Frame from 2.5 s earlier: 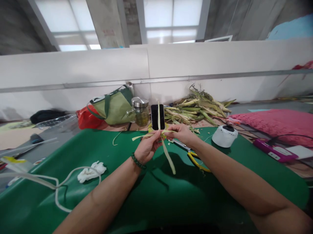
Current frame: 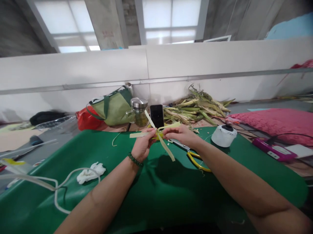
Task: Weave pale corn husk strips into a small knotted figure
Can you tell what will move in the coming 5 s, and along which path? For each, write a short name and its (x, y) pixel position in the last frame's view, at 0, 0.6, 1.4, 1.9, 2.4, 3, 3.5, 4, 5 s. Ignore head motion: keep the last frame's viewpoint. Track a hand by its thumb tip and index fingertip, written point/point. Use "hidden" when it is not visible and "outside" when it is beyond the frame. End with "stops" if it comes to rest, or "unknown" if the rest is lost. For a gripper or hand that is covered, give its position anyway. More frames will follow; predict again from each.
pale corn husk strip figure: (157, 132) (163, 132) (157, 133) (156, 135) (158, 136) (161, 131) (165, 130) (161, 134) (163, 137)
left hand: (157, 129)/(154, 130) (157, 129)/(161, 131) (163, 136)/(163, 136) (164, 137)/(162, 143) (164, 134)/(163, 137) (162, 134)/(162, 126) (167, 143)/(160, 121) (166, 134)/(168, 142) (169, 140)/(171, 140)
right hand: (168, 136)/(165, 135) (166, 135)/(165, 135) (165, 138)/(164, 141) (170, 136)/(170, 139) (176, 115)/(173, 119) (159, 132)/(162, 131) (165, 128)/(167, 128) (163, 138)/(163, 136) (167, 138)/(163, 135)

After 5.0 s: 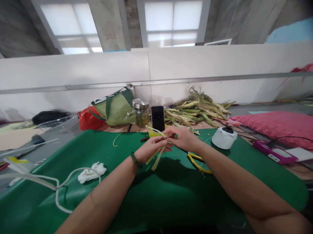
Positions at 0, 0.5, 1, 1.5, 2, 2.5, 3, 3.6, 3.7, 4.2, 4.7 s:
pale corn husk strip figure: (164, 138) (162, 140) (163, 140) (158, 133) (160, 133) (161, 135) (164, 140) (162, 143) (159, 141) (160, 138) (160, 136)
left hand: (170, 141)/(172, 141) (171, 143)/(171, 146) (171, 142)/(169, 146) (162, 131)/(162, 133) (165, 133)/(165, 136) (167, 137)/(161, 146) (170, 141)/(168, 148) (171, 143)/(166, 149) (168, 136)/(165, 145) (161, 136)/(162, 141) (163, 135)/(164, 140)
right hand: (168, 139)/(164, 136) (168, 138)/(167, 136) (167, 138)/(170, 137) (159, 144)/(168, 148) (163, 139)/(165, 145) (167, 139)/(172, 142) (175, 125)/(176, 127) (165, 145)/(164, 149) (165, 145)/(163, 148) (166, 142)/(160, 143) (167, 141)/(162, 141)

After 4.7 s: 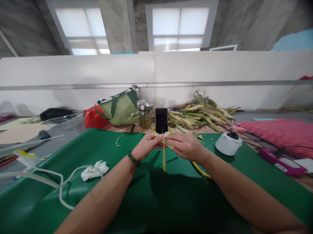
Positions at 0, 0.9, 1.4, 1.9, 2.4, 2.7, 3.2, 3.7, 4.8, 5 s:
left hand: (167, 137)/(167, 142) (167, 138)/(168, 140) (170, 140)/(170, 143) (166, 137)/(162, 141) (167, 136)/(168, 139) (166, 135)/(166, 135) (167, 137)/(167, 142) (167, 137)/(169, 138) stops
right hand: (171, 143)/(166, 144) (172, 132)/(170, 139) (166, 139)/(165, 142) (165, 143)/(163, 143) (163, 144)/(161, 146) (172, 136)/(166, 136) (168, 146)/(163, 145) (163, 145)/(162, 144) (167, 141)/(165, 143) (165, 143)/(165, 143)

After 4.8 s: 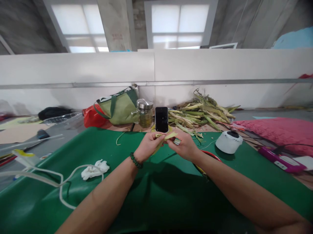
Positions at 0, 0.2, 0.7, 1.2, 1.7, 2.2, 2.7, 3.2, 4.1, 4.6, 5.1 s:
pale corn husk strip figure: (165, 136) (164, 137) (165, 138) (167, 136) (167, 137) (167, 143) (165, 138) (165, 136) (164, 137) (163, 136) (167, 142)
left hand: (169, 136)/(171, 138) (170, 137)/(171, 138) (170, 136)/(171, 138) (172, 139)/(172, 144) (173, 142)/(172, 142) (170, 146)/(170, 145) (167, 141)/(167, 141) (169, 137)/(170, 138) (167, 135)/(169, 137) (168, 135)/(169, 135) (176, 148)/(172, 151)
right hand: (168, 139)/(166, 142) (166, 142)/(166, 142) (166, 140)/(164, 142) (165, 139)/(169, 142) (167, 135)/(171, 139) (173, 150)/(177, 155) (172, 143)/(172, 146) (167, 140)/(166, 138) (165, 142)/(163, 140) (165, 145)/(161, 143) (171, 138)/(167, 138)

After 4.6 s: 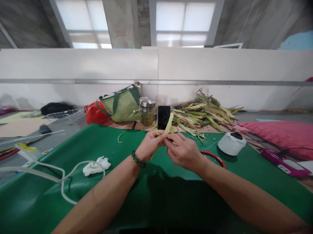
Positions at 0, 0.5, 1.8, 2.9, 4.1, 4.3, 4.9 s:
pale corn husk strip figure: (166, 135) (170, 141) (168, 136) (167, 136) (169, 140) stops
left hand: (172, 134)/(172, 135) (179, 147)/(174, 150) (169, 140)/(171, 145) (170, 140)/(167, 139) (173, 143)/(168, 138) (174, 146)/(169, 140) (175, 142)/(169, 139)
right hand: (168, 144)/(163, 142) (174, 137)/(170, 137) (168, 139)/(167, 135) (170, 136)/(167, 136) (171, 139)/(173, 141) (170, 139)/(173, 141) (171, 141)/(172, 135)

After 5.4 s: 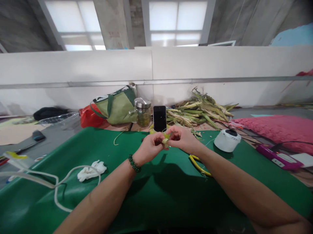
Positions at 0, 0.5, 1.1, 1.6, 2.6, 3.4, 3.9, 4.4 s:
pale corn husk strip figure: (166, 139) (166, 139) (165, 138) (168, 141) (171, 143) (172, 146) (174, 146) (172, 144)
left hand: (171, 146)/(164, 145) (172, 148)/(166, 143) (169, 141)/(164, 139) (171, 145)/(170, 143) (172, 148)/(173, 149) (178, 152)/(175, 156) (179, 156)/(179, 155) (179, 152)/(177, 156)
right hand: (166, 143)/(166, 137) (168, 140)/(169, 140) (166, 134)/(166, 134) (167, 137)/(172, 141) (169, 137)/(175, 139) (169, 140)/(174, 143) (171, 137)/(177, 138) (169, 137)/(174, 138)

